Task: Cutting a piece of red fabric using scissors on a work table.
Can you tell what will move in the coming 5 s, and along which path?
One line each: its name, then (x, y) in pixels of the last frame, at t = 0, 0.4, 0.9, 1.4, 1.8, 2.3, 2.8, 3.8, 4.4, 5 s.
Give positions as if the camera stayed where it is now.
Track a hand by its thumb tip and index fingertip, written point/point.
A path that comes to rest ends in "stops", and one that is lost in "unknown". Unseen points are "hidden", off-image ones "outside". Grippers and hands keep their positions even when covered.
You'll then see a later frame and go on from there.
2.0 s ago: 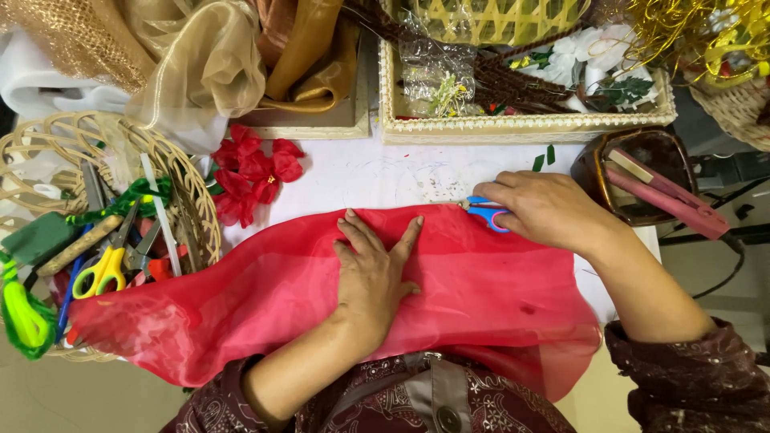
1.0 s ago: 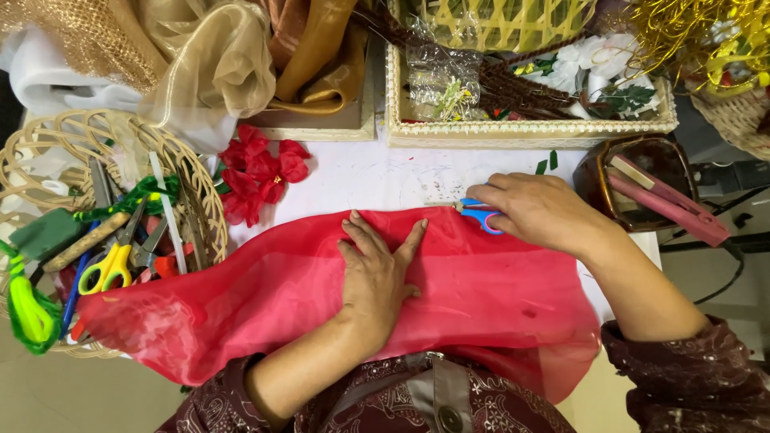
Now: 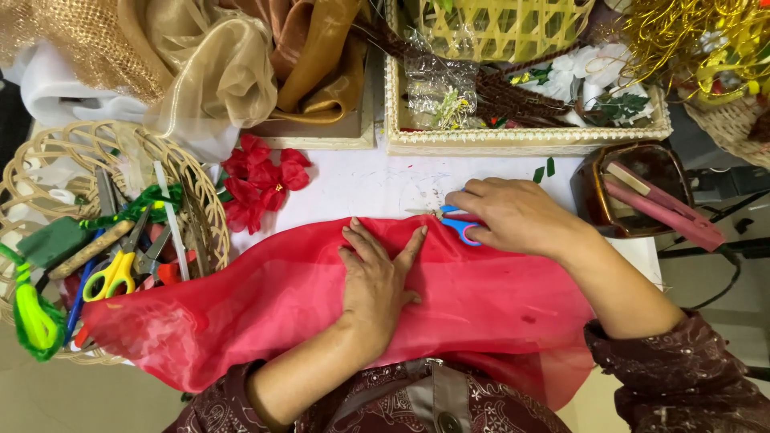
small blue and pink scissors: (449, 218) (450, 215) (445, 216) (439, 216) (441, 216) (438, 217) (435, 217) (415, 219) stops
left hand: (415, 303)/(422, 228) (416, 304)/(424, 228) (415, 304)/(424, 228) (415, 305)/(424, 228) (420, 309)/(407, 222) (413, 313)/(398, 230) stops
right hand: (470, 235)/(456, 209) (473, 232)/(458, 207) (468, 228)/(454, 208) (463, 228)/(447, 209) (464, 228)/(447, 208) (460, 231)/(445, 208) (460, 228)/(440, 208) (438, 233)/(420, 209) (432, 233)/(414, 211) (432, 231)/(421, 211)

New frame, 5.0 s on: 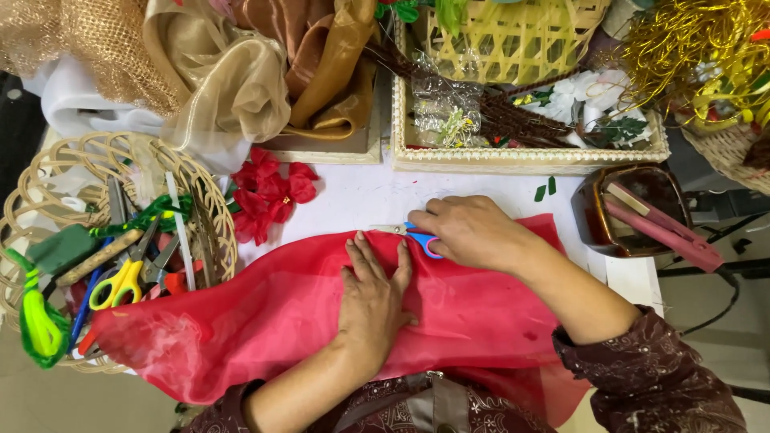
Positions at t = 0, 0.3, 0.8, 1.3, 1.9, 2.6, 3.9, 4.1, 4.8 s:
sheer red fabric: (345, 310) (345, 310) (345, 310) (353, 310) (383, 310) (409, 305) (415, 310) (415, 310) (416, 304)
small blue and pink scissors: (411, 232) (421, 230) (440, 193) stops
left hand: (416, 324)/(403, 242) (415, 324)/(404, 241) (416, 324)/(403, 242) (422, 325)/(400, 245) (425, 312)/(411, 250) (344, 243)/(338, 222) (346, 255)/(341, 234) (340, 272)/(342, 251) (323, 240)/(283, 210)
right hand: (434, 246)/(424, 226) (447, 243)/(434, 224) (474, 201)/(461, 191) (402, 238)/(405, 222) (447, 235)/(446, 231) (493, 229)/(494, 226) stops

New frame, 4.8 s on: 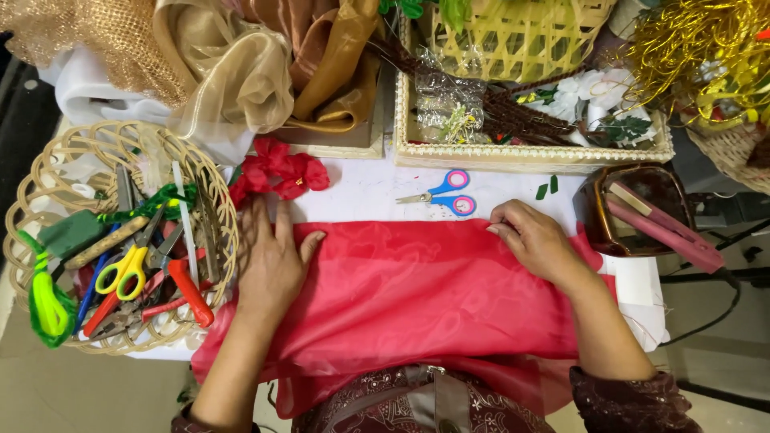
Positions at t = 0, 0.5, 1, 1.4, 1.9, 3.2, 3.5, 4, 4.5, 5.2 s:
sheer red fabric: (411, 300) (413, 299) (412, 299) (414, 297) (417, 299) (424, 311) (428, 308) (425, 300) (428, 314) (432, 305)
left hand: (321, 234)/(283, 204) (303, 244)/(290, 222) (296, 235)/(290, 234) (293, 220)/(286, 221) (288, 233)/(288, 216) (279, 255)/(282, 248) (276, 239)/(272, 218) (273, 226)/(278, 200) (267, 276)/(291, 257) (283, 233)/(291, 216)
right hand: (495, 228)/(493, 224) (495, 226)/(495, 223) (497, 225)/(494, 222) (502, 224)/(500, 222) (510, 227)/(507, 224) (501, 231)/(499, 228) (499, 230)/(497, 228) (500, 223)/(497, 221) (505, 255)/(506, 259) (515, 232)/(511, 229)

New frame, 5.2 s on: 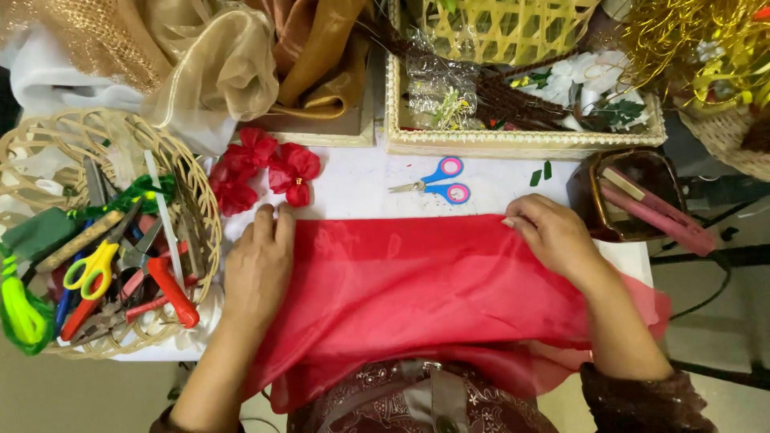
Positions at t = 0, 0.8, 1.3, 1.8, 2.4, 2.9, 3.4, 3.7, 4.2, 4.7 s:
sheer red fabric: (427, 296) (423, 293) (427, 291) (427, 292) (429, 292) (428, 295) (417, 296) stops
left hand: (272, 227)/(279, 209) (276, 221)/(279, 211) (311, 227)/(283, 216) (317, 238)/(315, 227) (353, 224)/(321, 203) (314, 226)/(307, 222) (293, 212)/(294, 210) (317, 224)/(323, 218) (317, 232)/(321, 227) (317, 238)/(328, 212)
right hand: (509, 220)/(505, 217) (492, 218)/(494, 213) (493, 219)/(493, 217) (491, 220)/(491, 219) (489, 221)/(488, 221) (486, 222)/(483, 223) (471, 222)/(462, 220) (470, 222)/(462, 221) (500, 243)/(493, 209) (521, 231)/(506, 212)

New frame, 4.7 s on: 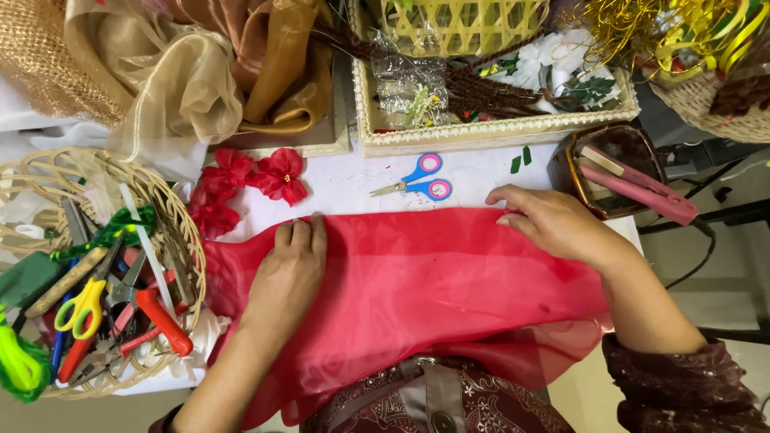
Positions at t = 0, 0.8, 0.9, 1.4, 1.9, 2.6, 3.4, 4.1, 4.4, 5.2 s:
left hand: (303, 251)/(312, 223) (308, 256)/(329, 216) (309, 255)/(330, 217) (310, 260)/(330, 218) (353, 277)/(339, 225) (293, 243)/(289, 216) (265, 233)/(268, 232) (272, 234)/(274, 225) (282, 241)/(286, 237) (349, 281)/(323, 229)
right hand: (505, 220)/(489, 202) (532, 230)/(520, 207) (533, 225)/(519, 203) (503, 218)/(493, 202) (501, 217)/(493, 199) (416, 252)/(406, 227) (423, 247)/(409, 227) stops

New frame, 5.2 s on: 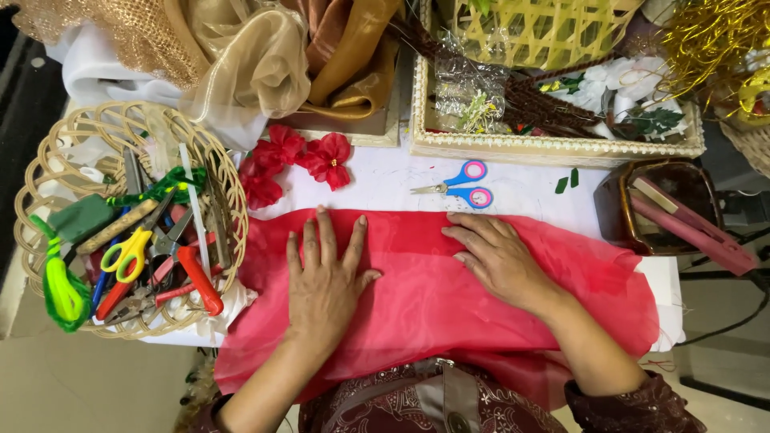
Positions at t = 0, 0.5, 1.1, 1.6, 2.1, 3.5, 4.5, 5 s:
small blue and pink scissors: (454, 186) (454, 186) (454, 186) (454, 186) (454, 186) (507, 189) (549, 206) (558, 206)
left hand: (378, 273)/(362, 219) (397, 283)/(370, 220) (404, 284)/(396, 224) (430, 291)/(420, 221) (437, 294)/(428, 227) stops
right hand: (455, 257)/(444, 233) (455, 256)/(444, 232) (456, 255)/(445, 231) (455, 256)/(444, 232) (493, 225)/(478, 206) (537, 200)/(516, 181) (583, 216)/(551, 191) (589, 219)/(559, 190)

